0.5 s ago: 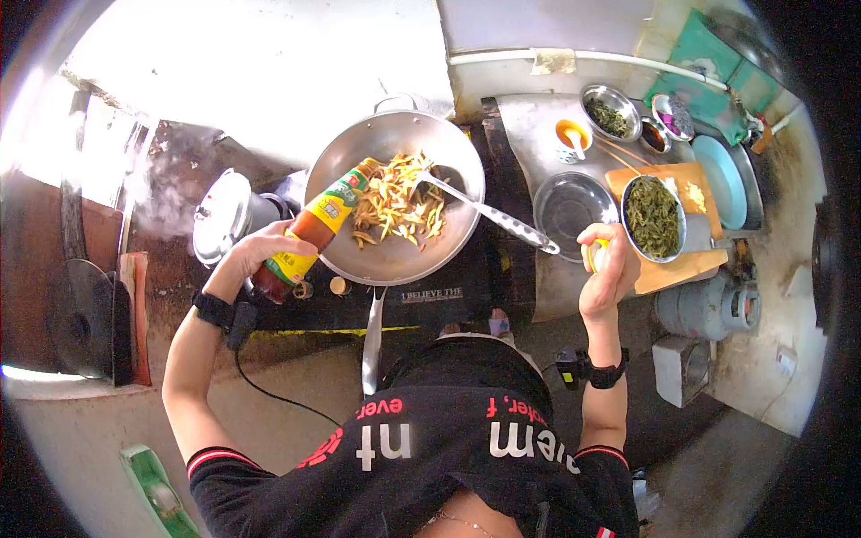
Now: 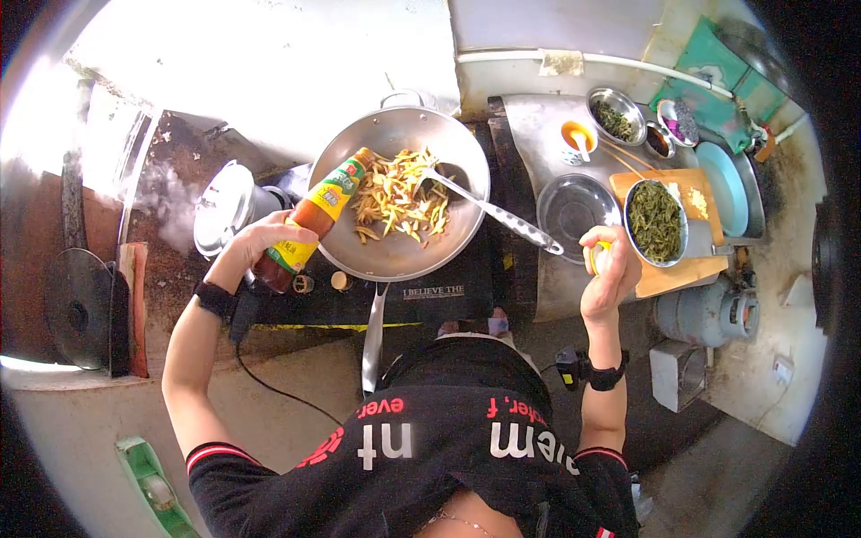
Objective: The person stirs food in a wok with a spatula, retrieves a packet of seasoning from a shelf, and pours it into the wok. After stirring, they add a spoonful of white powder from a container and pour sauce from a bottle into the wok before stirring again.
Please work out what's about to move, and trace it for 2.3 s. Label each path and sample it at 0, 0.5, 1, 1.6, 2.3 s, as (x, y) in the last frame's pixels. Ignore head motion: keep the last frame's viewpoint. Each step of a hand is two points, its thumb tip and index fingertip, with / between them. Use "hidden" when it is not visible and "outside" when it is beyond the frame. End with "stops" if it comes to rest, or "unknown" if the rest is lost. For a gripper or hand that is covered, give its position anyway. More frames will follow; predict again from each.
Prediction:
sauce bottle with yellow and green label: (312, 221) (318, 209) (300, 233) (330, 242) (324, 249)
yellow bottle cap: (596, 257) (600, 257) (579, 246) (554, 252) (489, 208)
left hand: (315, 239)/(318, 226) (321, 225)/(323, 216) (303, 252)/(304, 239) (303, 249)/(351, 244) (294, 264)/(358, 253)
right hand: (620, 241)/(586, 246) (621, 242)/(590, 245) (600, 226)/(569, 235) (568, 231)/(545, 242) (506, 169)/(469, 203)

